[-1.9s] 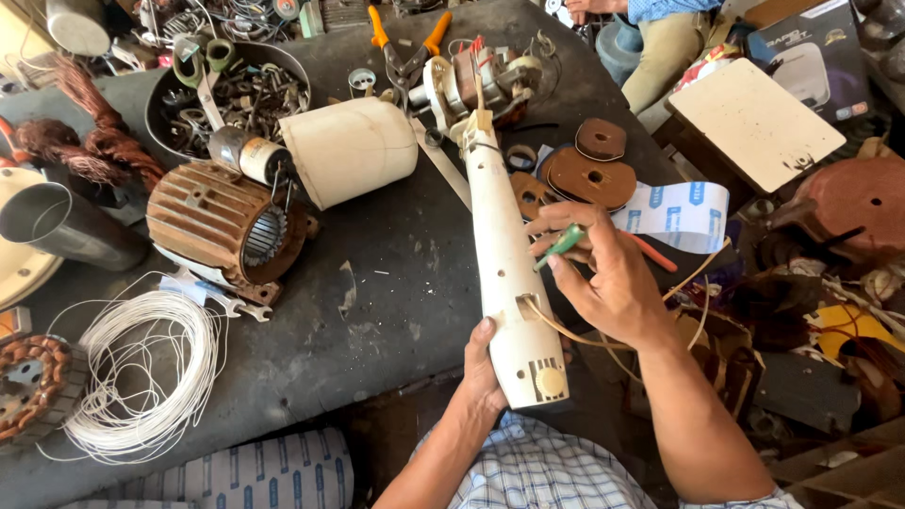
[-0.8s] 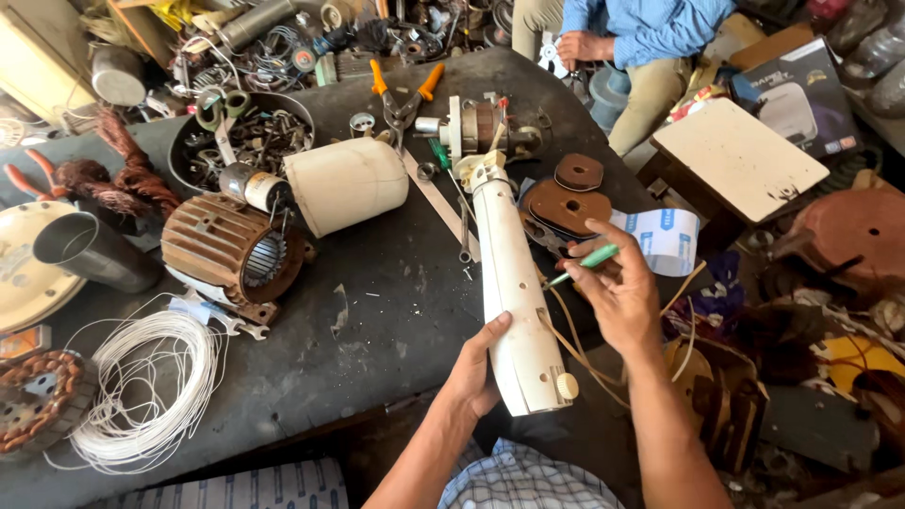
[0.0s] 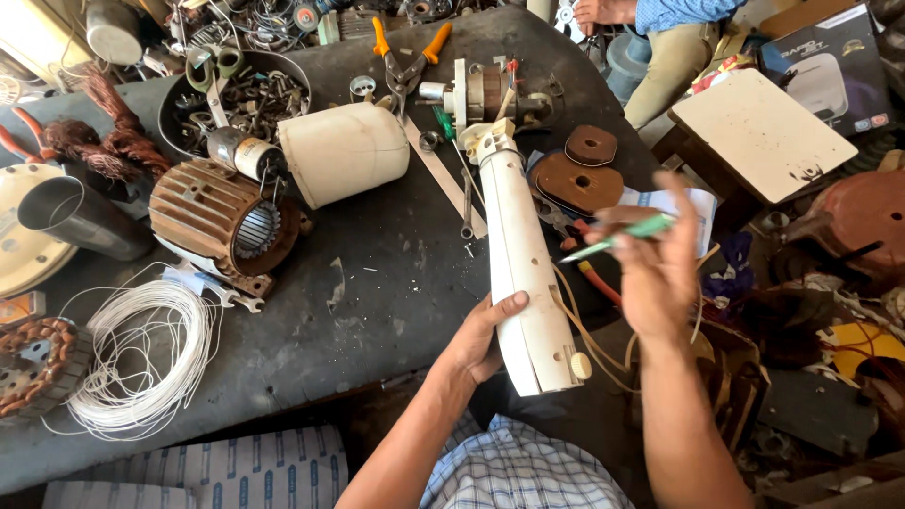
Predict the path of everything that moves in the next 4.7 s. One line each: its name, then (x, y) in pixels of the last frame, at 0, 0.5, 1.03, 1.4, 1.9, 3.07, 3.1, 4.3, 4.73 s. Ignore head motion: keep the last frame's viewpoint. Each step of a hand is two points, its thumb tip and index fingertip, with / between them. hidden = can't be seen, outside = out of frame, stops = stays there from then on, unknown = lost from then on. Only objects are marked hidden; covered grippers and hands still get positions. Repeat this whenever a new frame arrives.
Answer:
white fan stand with motor and cord: (525, 247) (532, 245) (531, 239) (530, 243) (525, 242) (497, 244) (494, 247) (457, 261) (462, 259)
small green tester screwdriver: (625, 235) (609, 372) (602, 356) (599, 357) (605, 354) hidden hidden (506, 202) (483, 263)
left hand: (523, 295)/(533, 284) (536, 293)/(547, 269) (534, 290)/(543, 252) (528, 292)/(540, 258) (527, 298)/(547, 248) (490, 299)/(517, 288) (486, 300)/(516, 291) (431, 324)/(497, 316) (439, 325)/(502, 316)
right hand: (623, 238)/(658, 183) (560, 368)/(595, 309) (546, 350)/(580, 286) (543, 356)/(578, 290) (546, 352)/(579, 288) (496, 213)/(504, 196) (492, 216)/(505, 194) (503, 206)/(489, 204) (475, 278)/(479, 234)

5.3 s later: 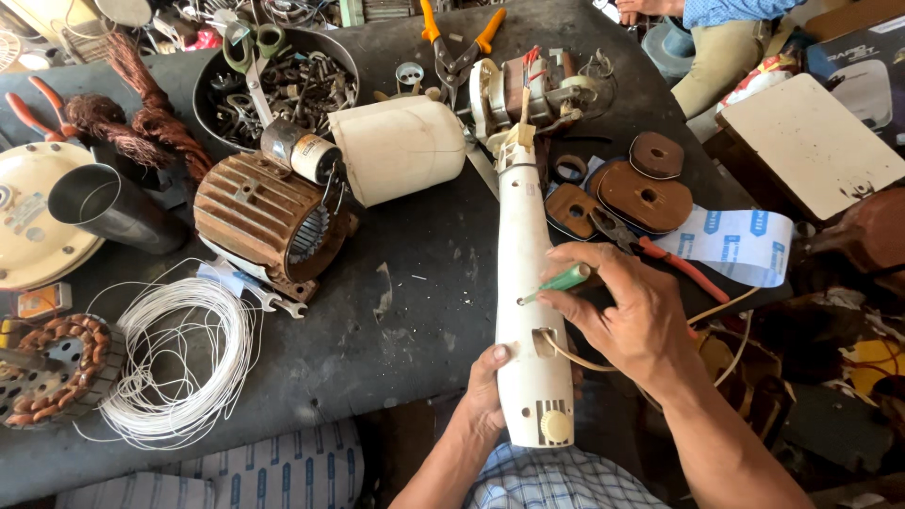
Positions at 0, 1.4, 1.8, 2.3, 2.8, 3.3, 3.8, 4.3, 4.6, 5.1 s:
white fan stand with motor and cord: (526, 276) (518, 271) (519, 272) (523, 278) (565, 281) (584, 277) (607, 273) (616, 259) (639, 253) (616, 274)
white cover with green circuit board: hidden hidden hidden hidden (540, 311) (539, 307) (535, 307) (522, 300) (525, 295) (527, 333)
small green tester screwdriver: (560, 283) (543, 272) (545, 275) (578, 275) hidden hidden hidden hidden hidden hidden
left hand: (503, 348)/(565, 342) (496, 331)/(557, 334) (498, 332)/(557, 337) (506, 337)/(561, 334) (560, 341)/(568, 313) (555, 334)/(569, 312) (533, 330)/(553, 321) (520, 329)/(535, 308) (529, 331)/(530, 279) (545, 347)/(516, 282)
right hand: (543, 299)/(559, 248) (533, 288)/(529, 231) (533, 290)/(526, 225) (572, 290)/(574, 234) (579, 425)/(605, 320) (579, 445)/(604, 320) (615, 421)/(638, 315) (649, 407)/(672, 305) (685, 402)/(699, 305) (636, 418)/(667, 331)

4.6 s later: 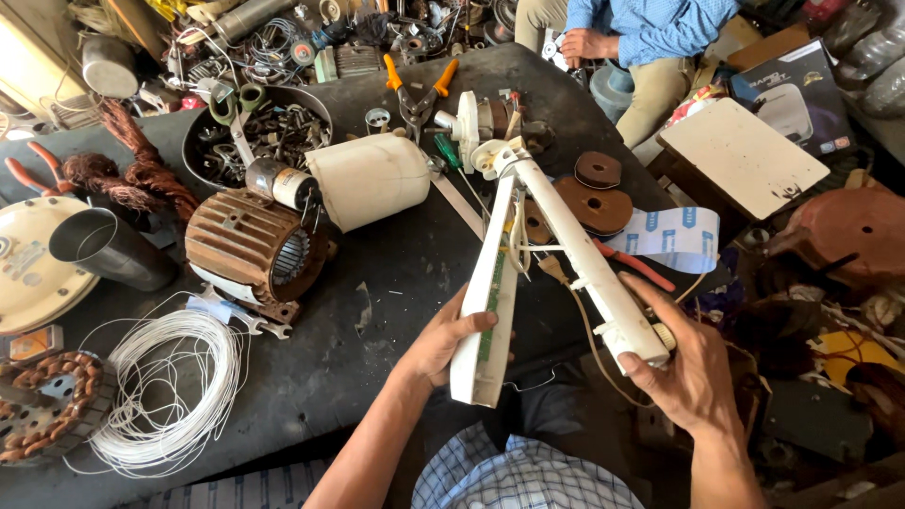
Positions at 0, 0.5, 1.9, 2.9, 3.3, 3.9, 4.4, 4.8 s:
white fan stand with motor and cord: (577, 243) (562, 264) (560, 277) (535, 278) stops
white cover with green circuit board: (489, 293) (493, 325) (506, 328) (484, 317) stops
small green tester screwdriver: hidden hidden hidden (603, 306) (542, 209) (531, 197) (516, 171) (556, 200)
left hand: (493, 321)/(495, 281) (508, 332)/(482, 284) (500, 350)/(481, 298) (484, 331)/(447, 276) (487, 332)/(446, 282) (484, 333)/(445, 283) (478, 331)/(442, 284) (473, 329)/(443, 281)
right hand: (620, 357)/(631, 281) (588, 383)/(611, 309) (582, 399)/(606, 327) (569, 311)/(575, 267) (530, 211)/(532, 203) (517, 201)/(521, 195) (504, 173)/(514, 166) (536, 203)/(532, 181)

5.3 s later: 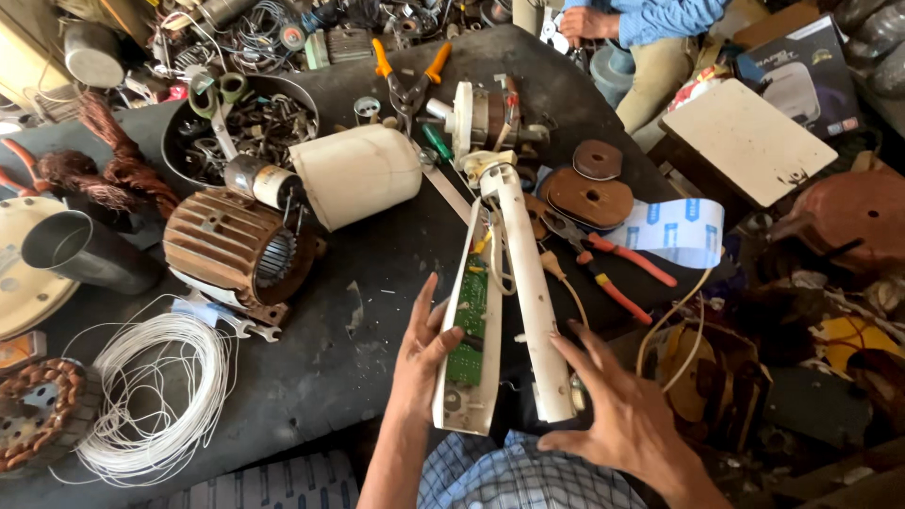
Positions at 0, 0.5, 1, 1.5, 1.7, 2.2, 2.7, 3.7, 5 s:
white fan stand with motor and cord: (530, 280) (553, 268) (553, 273) (553, 276) (550, 278) (543, 280) (534, 276) (536, 304) (536, 304)
white cover with green circuit board: (471, 318) (476, 317) (475, 322) (476, 323) (478, 325) (484, 327) (484, 327) (491, 333) (466, 325)
small green tester screwdriver: hidden hidden hidden (630, 386) (625, 388) (605, 390) (542, 294) (512, 241) (504, 243)
left hand: (461, 331)/(433, 279) (473, 342)/(437, 279) (458, 337)/(444, 275) (468, 338)/(444, 276) (476, 341)/(440, 281) (488, 347)/(439, 293) (474, 350)/(436, 293) (491, 368)/(450, 296) (455, 346)/(427, 274)
right hand: (540, 439)/(560, 331) (568, 405)/(605, 317) (569, 408)/(601, 325) (571, 413)/(603, 333) (567, 416)/(598, 337) (557, 425)/(588, 345) (525, 303)/(524, 275) (499, 245)/(490, 217) (494, 256)/(481, 239)

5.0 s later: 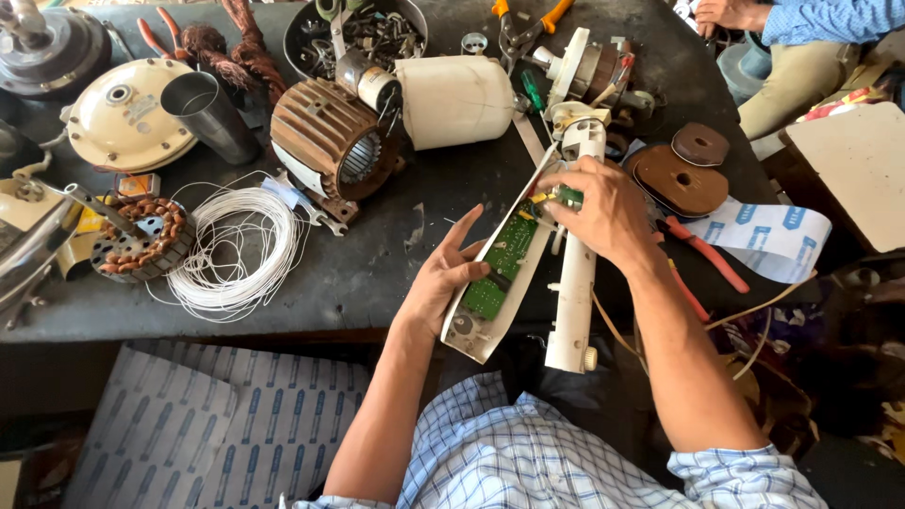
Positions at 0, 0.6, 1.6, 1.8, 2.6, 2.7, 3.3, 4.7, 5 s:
white fan stand with motor and cord: (577, 257) (577, 257) (570, 217) (578, 217) (587, 212) stops
small green tester screwdriver: (564, 194) (560, 194) (590, 240) (598, 242) (592, 182) (593, 193) (595, 216) (580, 247) (592, 281)
left hand: (489, 272)/(482, 206) (485, 266)/(483, 205) (501, 243)/(497, 208) (506, 253)/(496, 210) (505, 262)/(500, 213) (502, 262)/(499, 212) (507, 267)/(497, 212) stops
right hand: (551, 204)/(543, 185) (543, 198)/(534, 187) (544, 266)/(597, 197) (559, 265)/(604, 197) (575, 188)/(568, 166) (574, 201)/(566, 182) (575, 214)/(573, 201) (564, 246)/(559, 214) (539, 331)/(593, 244)

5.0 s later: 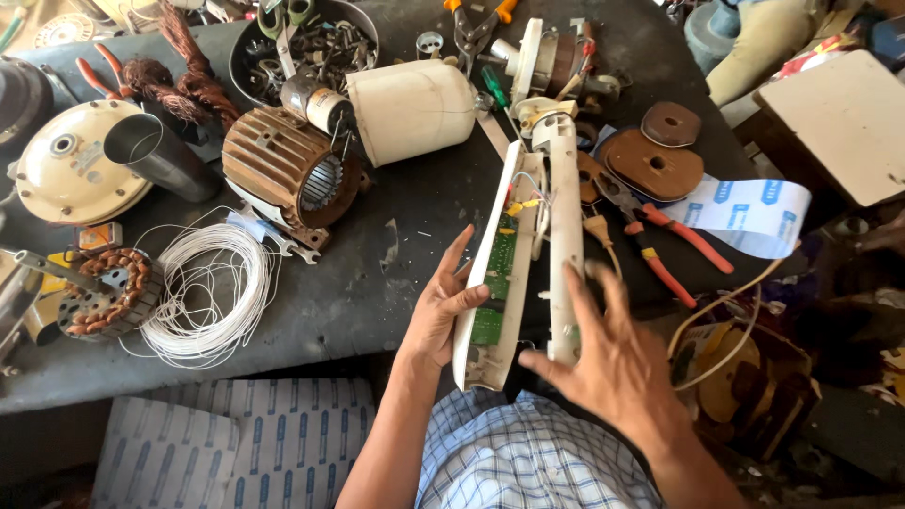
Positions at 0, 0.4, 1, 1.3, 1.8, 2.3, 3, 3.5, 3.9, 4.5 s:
white fan stand with motor and cord: (566, 233) (583, 239) (610, 230) (595, 239) (581, 242) (564, 244) stops
white cover with green circuit board: (496, 269) (501, 273) (521, 280) (509, 276) (502, 280) (493, 281) (491, 281) (495, 294) (492, 292) (482, 280)
small green tester screwdriver: (576, 293) (598, 338) (616, 350) (625, 356) (616, 327) (606, 293) (528, 237) (534, 238) (539, 221) (560, 205)
left hand: (490, 292)/(472, 230) (498, 294)/(475, 231) (525, 304)/(488, 231) (511, 301)/(479, 222) (491, 290)/(472, 226) (479, 287)/(465, 230) (476, 285)/(462, 231) (475, 297)/(463, 248) (471, 289)/(456, 241) (464, 279)/(451, 223)
right hand: (528, 350)/(573, 255) (572, 351)/(608, 265) (620, 349)/(619, 277) (603, 369)/(611, 289) (583, 359)/(613, 279) (569, 293)/(573, 257) (516, 247)/(519, 232) (516, 250)/(515, 237) (526, 220)/(518, 209) (532, 206)/(523, 196)

